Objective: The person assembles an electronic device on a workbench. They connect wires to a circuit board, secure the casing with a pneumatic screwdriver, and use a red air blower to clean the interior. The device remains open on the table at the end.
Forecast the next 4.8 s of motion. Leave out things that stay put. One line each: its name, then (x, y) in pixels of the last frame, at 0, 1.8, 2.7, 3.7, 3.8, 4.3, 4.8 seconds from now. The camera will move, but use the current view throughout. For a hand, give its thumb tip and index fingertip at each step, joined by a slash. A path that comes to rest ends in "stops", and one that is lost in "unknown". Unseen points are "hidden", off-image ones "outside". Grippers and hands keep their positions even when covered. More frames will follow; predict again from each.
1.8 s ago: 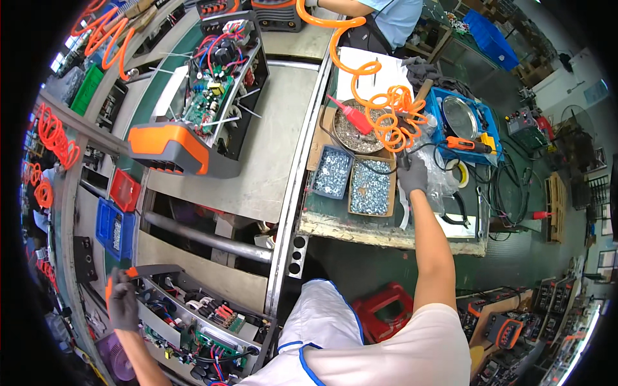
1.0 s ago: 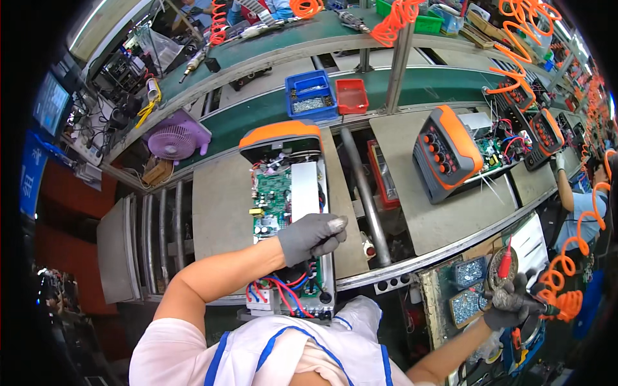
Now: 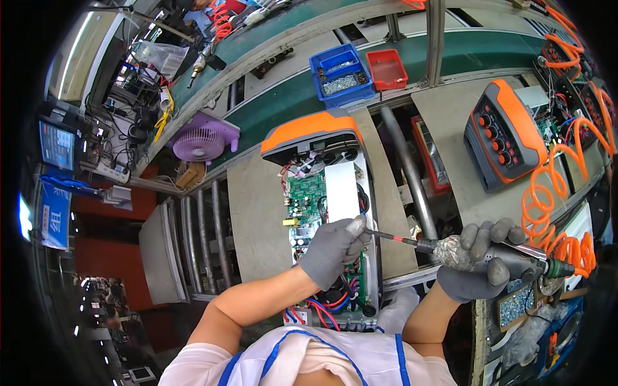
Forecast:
grey pneumatic screwdriver: (483, 256) (462, 212) (445, 189) (443, 184) (442, 184) (441, 173) (442, 173)
open orange and grey electronic device: (325, 207) (319, 223) (311, 223) (309, 224) (310, 224) (308, 225) (313, 222)
left hand: (360, 218)/(367, 237) (377, 185)/(379, 176) (338, 111)/(327, 117) (333, 121)/(319, 121) (335, 120)/(320, 121) (332, 120)/(321, 116) (340, 119)/(325, 120)
right hand: (494, 267)/(521, 225) (478, 208)/(483, 195) (450, 179)/(457, 170) (448, 174)/(453, 165) (447, 174)/(452, 165) (444, 162)/(448, 152) (443, 164)/(448, 153)

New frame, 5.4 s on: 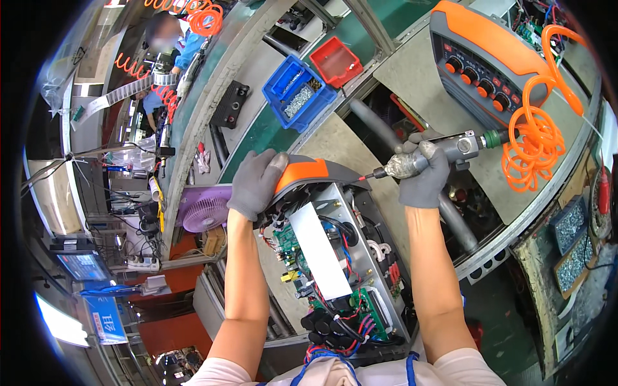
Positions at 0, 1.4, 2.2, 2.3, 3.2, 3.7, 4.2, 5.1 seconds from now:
grey pneumatic screwdriver: (428, 157) (370, 168) (363, 175) (363, 175) (365, 165) (362, 171) (361, 173) (348, 173)
open orange and grey electronic device: (326, 253) (304, 272) (303, 274) (305, 273) (296, 280) stops
left hand: (282, 158)/(277, 164) (260, 192)/(257, 197) (251, 205)/(251, 206) (250, 205)/(249, 207) (251, 210)/(250, 213) stops
right hand: (425, 147)/(426, 132) (353, 157)/(359, 138) (358, 163)/(363, 152) (357, 162)/(361, 153) (359, 148)/(357, 139) (359, 154)/(362, 145) (358, 157)/(361, 146) (346, 161)/(344, 148)

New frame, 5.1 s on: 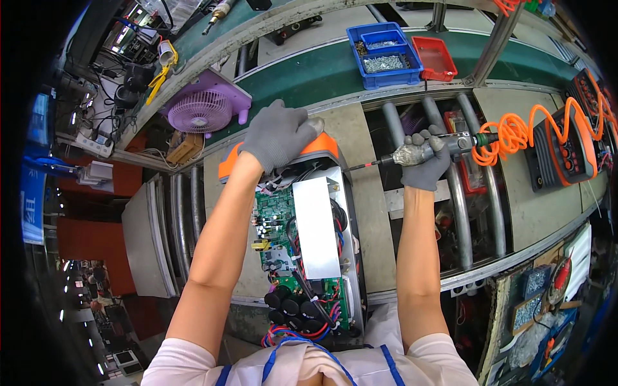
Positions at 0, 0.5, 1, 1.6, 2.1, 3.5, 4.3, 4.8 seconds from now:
grey pneumatic screwdriver: (425, 151) (422, 156) (429, 151) (475, 252) outside outside (101, 286) (144, 164)
open orange and grey electronic device: (301, 234) (302, 232) (302, 231) (306, 246) stops
left hand: (317, 124)/(298, 128) (319, 122)/(301, 126) (314, 114)/(299, 117) (247, 270)/(255, 247) (250, 292)/(265, 277) (266, 355)/(223, 347) (216, 298)/(175, 264) (246, 174)/(254, 163)
right hand: (434, 140)/(433, 128) (433, 143)/(433, 132) (439, 136)/(437, 126) (503, 257)/(518, 211) outside unknown

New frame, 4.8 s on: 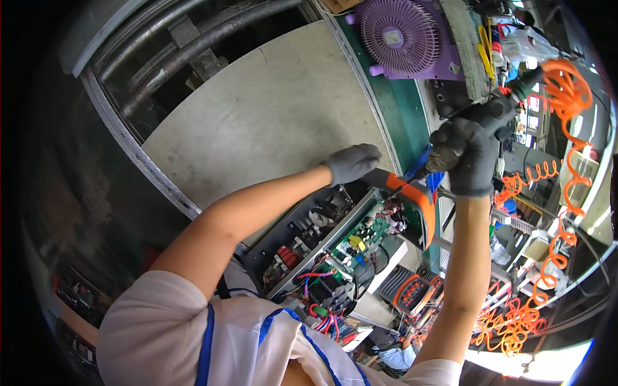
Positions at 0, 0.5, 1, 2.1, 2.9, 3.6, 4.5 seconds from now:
grey pneumatic screwdriver: (465, 132) (404, 106) (382, 105) (361, 108) (344, 117) (350, 118) (331, 125)
left hand: (377, 164)/(379, 156) (394, 176)/(392, 183) (395, 180)/(387, 185) (395, 173)/(393, 178) (390, 175)/(389, 176) (390, 176)/(391, 176) (388, 174)/(391, 171)
right hand: (461, 124)/(454, 113) (394, 92)/(389, 88) (367, 100)/(366, 96) (343, 112)/(347, 101) (328, 130)/(332, 121) (335, 129)/(337, 119) (321, 139)/(326, 131)

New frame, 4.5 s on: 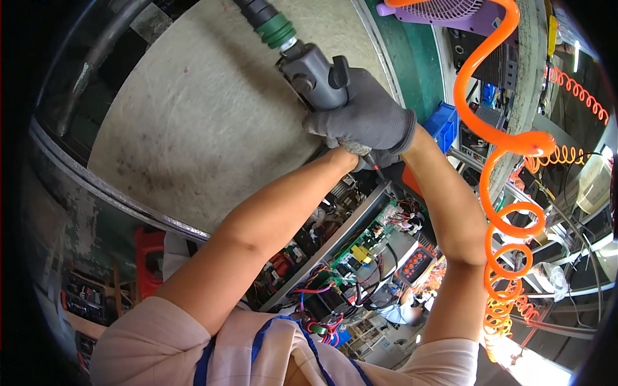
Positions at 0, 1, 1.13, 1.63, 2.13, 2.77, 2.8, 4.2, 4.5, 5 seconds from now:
grey pneumatic screwdriver: (326, 98) (359, 97) (377, 87) (377, 87) (368, 86) (337, 100) (335, 101) (345, 90) (535, 132) (432, 356)
left hand: (401, 149)/(404, 143) (399, 150)/(408, 140) (398, 148)/(407, 138) (398, 154)/(409, 143) (371, 193)/(376, 190) (380, 189)/(376, 177) (380, 190)/(375, 178) (377, 186)/(371, 179) (372, 180)/(400, 150) (246, 221)/(248, 209)
right hand: (310, 124)/(318, 106) (341, 131)/(337, 96) (353, 123)/(354, 90) (346, 122)/(347, 91) (348, 121)/(343, 99) (330, 137)/(326, 99) (327, 139)/(324, 101) (332, 123)/(328, 94) (498, 114)/(499, 63) (408, 350)/(426, 338)

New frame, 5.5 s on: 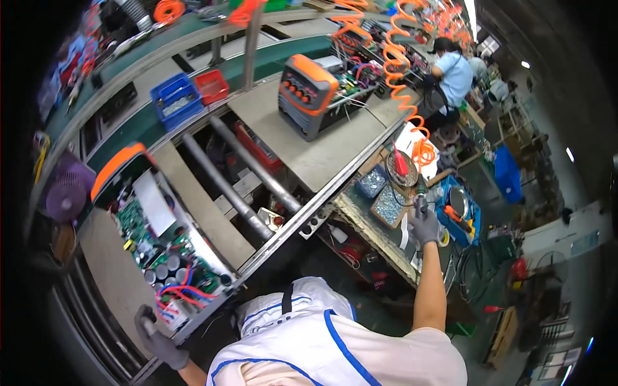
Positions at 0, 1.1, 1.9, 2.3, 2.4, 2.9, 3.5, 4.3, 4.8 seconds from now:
grey pneumatic screwdriver: (421, 210) hidden (435, 233) hidden hidden hidden hidden hidden hidden
red squeeze bottle with nozzle: (401, 164) (401, 164) (401, 164) (401, 164) (400, 165) (355, 161) (155, 162) (136, 173) (129, 200)
open orange and grey electronic device: (159, 236) (163, 240) (183, 235) (165, 232) (161, 223) (152, 245) (142, 249) (157, 235) (157, 235)
left hand: (141, 319)/(142, 308) (189, 300)/(182, 289) (217, 295)/(209, 292) (206, 295)/(191, 282) (182, 288)/(169, 290) (166, 321)/(167, 324) (179, 319)/(181, 329) (139, 220)/(133, 209) (140, 220)/(132, 207)
right hand: (410, 219)/(418, 212) (423, 227)/(427, 222) (378, 230)/(378, 226) (398, 171)/(401, 167) (393, 164)/(396, 159) (372, 164)/(369, 161) (156, 158)/(162, 140) (139, 182)/(139, 162) (143, 199)/(124, 190)

